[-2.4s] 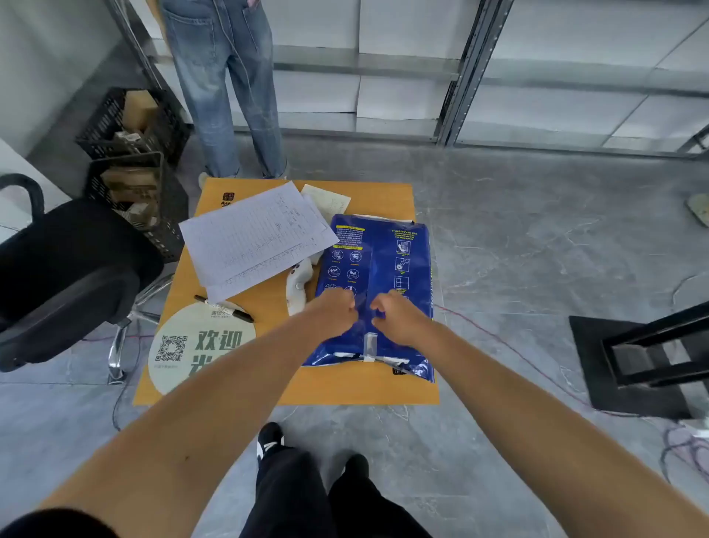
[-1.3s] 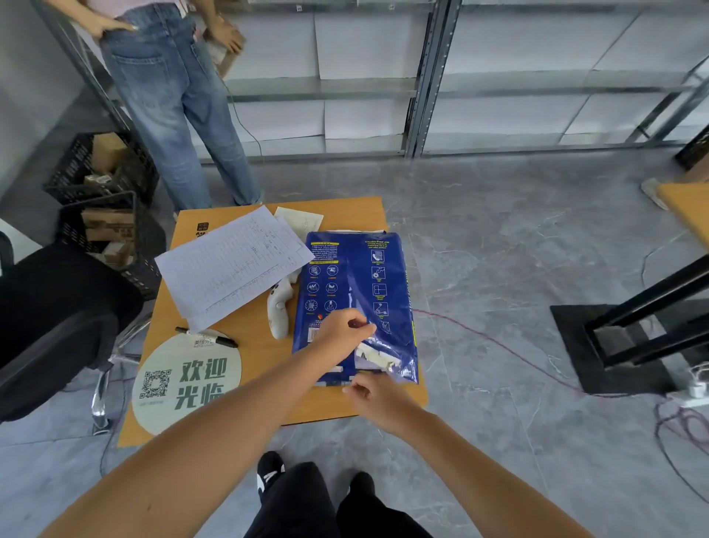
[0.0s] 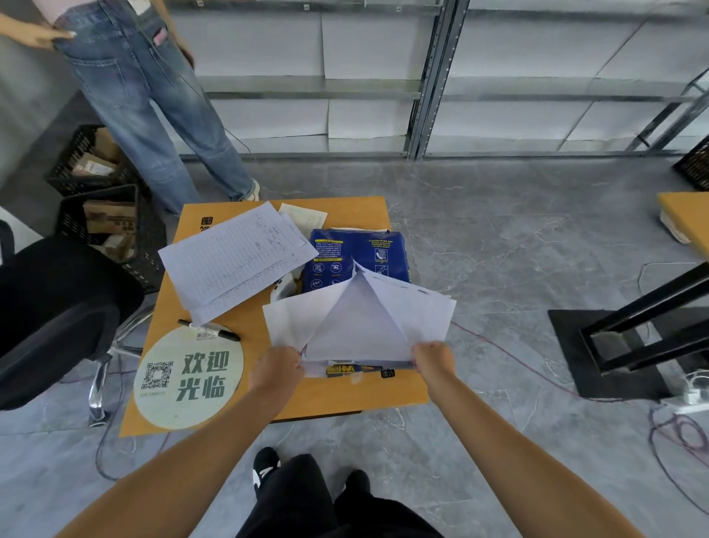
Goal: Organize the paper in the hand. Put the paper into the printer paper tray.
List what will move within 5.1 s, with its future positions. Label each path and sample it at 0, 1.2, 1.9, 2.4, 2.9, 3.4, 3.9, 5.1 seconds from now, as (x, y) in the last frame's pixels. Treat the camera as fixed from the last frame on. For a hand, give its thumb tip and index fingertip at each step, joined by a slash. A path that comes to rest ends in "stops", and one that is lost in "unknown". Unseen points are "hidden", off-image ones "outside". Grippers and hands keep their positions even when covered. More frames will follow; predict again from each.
stack of white paper: (359, 327) (358, 327) (360, 342) (359, 348) (357, 359) (341, 434) outside hidden
left hand: (293, 369)/(297, 376) (307, 358)/(302, 365) (307, 370)/(305, 380) (322, 375)/(325, 367) (327, 365)/(324, 358) (289, 458)/(299, 430) outside unknown
right hand: (419, 353)/(413, 355) (414, 363)/(416, 358) (403, 364)/(400, 367) (396, 362)/(392, 364) (392, 362)/(392, 357) (384, 460)/(387, 445) outside unknown

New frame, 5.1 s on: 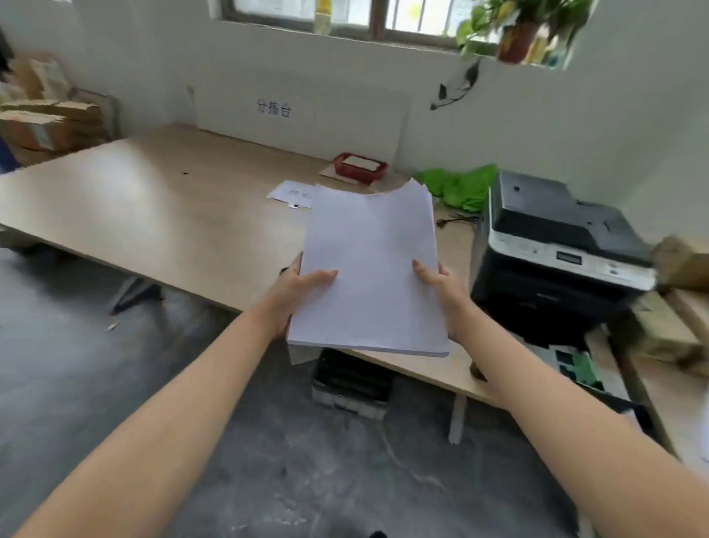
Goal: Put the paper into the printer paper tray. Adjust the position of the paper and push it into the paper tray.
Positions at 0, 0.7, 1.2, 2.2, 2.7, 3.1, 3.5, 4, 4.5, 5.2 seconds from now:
stack of white paper: (369, 270) (582, 349) (585, 371) (544, 344) (541, 345) (545, 343) stops
left hand: (339, 275)/(334, 259) (571, 344)/(550, 326) (551, 346)/(559, 353) (515, 319)/(518, 323) (526, 330)/(513, 327) (523, 332)/(515, 328) (544, 361)/(521, 327) (523, 362)/(515, 344) (524, 358)/(507, 361) (505, 345)/(499, 335)
right hand: (412, 263)/(412, 259) (651, 346)/(636, 358) (638, 369)/(632, 377) (585, 336)/(581, 337) (576, 349)/(580, 345) (576, 347)/(579, 339) (567, 367)/(564, 352) (568, 370)/(563, 363) (565, 367)/(570, 381) (598, 366)/(592, 361)

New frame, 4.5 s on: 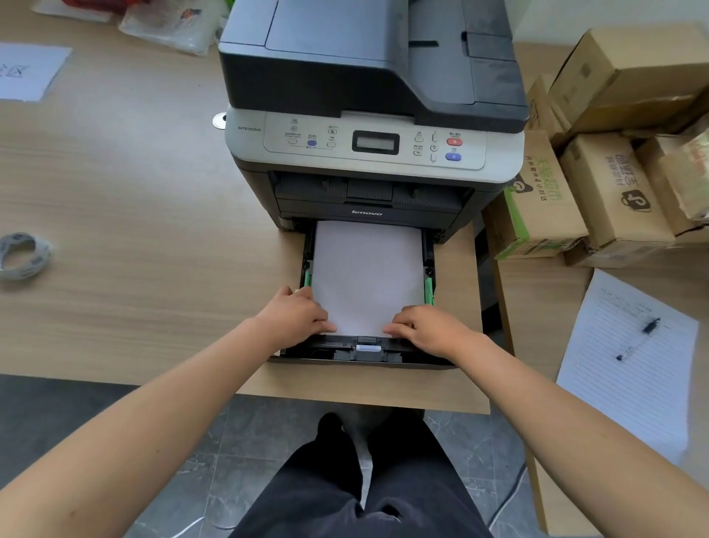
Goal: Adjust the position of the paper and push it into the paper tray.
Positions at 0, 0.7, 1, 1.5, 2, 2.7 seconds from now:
black printer paper tray: (368, 301) (368, 301) (368, 301) (368, 301) (367, 297) (368, 243)
left hand: (332, 325)/(313, 329) (299, 313)/(300, 292) (305, 317)/(308, 295) (302, 303)/(319, 299) (309, 365)/(289, 375) (329, 255)/(313, 245)
right hand: (386, 328)/(398, 339) (435, 310)/(436, 295) (429, 313)/(421, 315) (439, 282)/(432, 276) (410, 375)/(403, 373) (425, 267)/(406, 253)

